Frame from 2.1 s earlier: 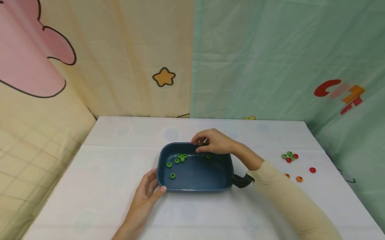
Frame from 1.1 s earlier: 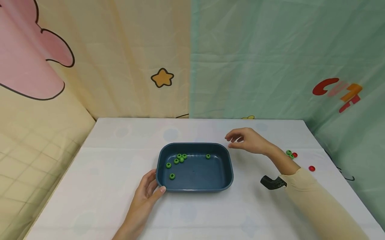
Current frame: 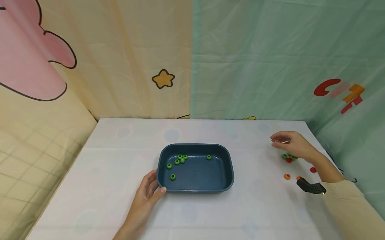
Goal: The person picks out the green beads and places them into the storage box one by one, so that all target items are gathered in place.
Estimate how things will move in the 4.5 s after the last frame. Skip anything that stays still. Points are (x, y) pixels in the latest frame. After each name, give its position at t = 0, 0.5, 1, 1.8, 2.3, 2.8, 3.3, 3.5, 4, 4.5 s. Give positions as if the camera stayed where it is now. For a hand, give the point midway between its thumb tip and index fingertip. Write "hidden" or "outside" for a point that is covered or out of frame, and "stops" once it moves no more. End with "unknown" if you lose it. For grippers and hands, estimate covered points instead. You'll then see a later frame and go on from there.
green bead: (293, 157) (293, 157) (293, 157) (292, 155) (291, 147) (272, 143) (256, 144) (250, 144) (236, 143) (220, 143)
right hand: (271, 142) (289, 146) (293, 155) (292, 156) (290, 149) (271, 146) (255, 146) (249, 147) (235, 146) (219, 146)

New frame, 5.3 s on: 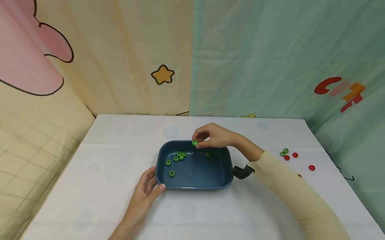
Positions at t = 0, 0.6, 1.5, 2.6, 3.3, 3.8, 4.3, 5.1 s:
green bead: (195, 143) (211, 185) stops
right hand: (194, 146) (190, 146) (211, 144) (244, 142) (272, 139) (286, 144) (285, 152) (286, 149)

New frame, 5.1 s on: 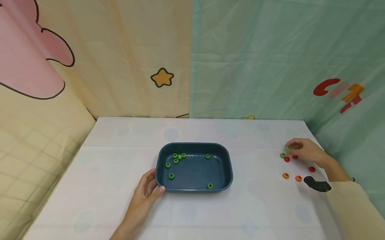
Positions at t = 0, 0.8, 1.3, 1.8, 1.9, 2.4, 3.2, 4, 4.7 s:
green bead: (288, 148) (269, 143) (254, 144) (243, 143) (241, 143) (228, 142) (207, 142) (190, 144) (203, 184)
right hand: (285, 151) (266, 146) (252, 146) (242, 146) (239, 146) (225, 146) (205, 146) (188, 149) (176, 147)

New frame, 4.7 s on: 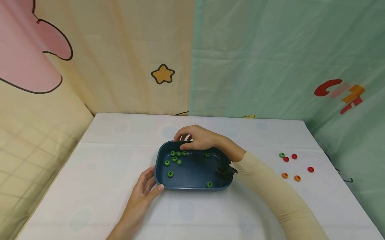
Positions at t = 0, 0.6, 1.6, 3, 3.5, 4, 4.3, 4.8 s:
right hand: (176, 146) (191, 146) (221, 143) (265, 141) (277, 150) (278, 157) (279, 157) (280, 152)

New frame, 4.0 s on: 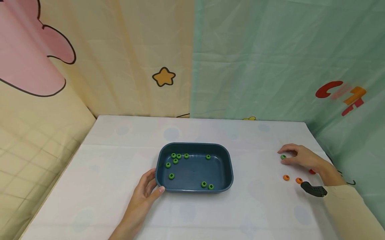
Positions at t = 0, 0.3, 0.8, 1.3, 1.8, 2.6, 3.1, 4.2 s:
green bead: (283, 157) (283, 157) (283, 151) (276, 147) (264, 143) (245, 141) (233, 141) hidden
right hand: (279, 158) (280, 159) (281, 154) (273, 148) (262, 145) (243, 143) (230, 144) unknown

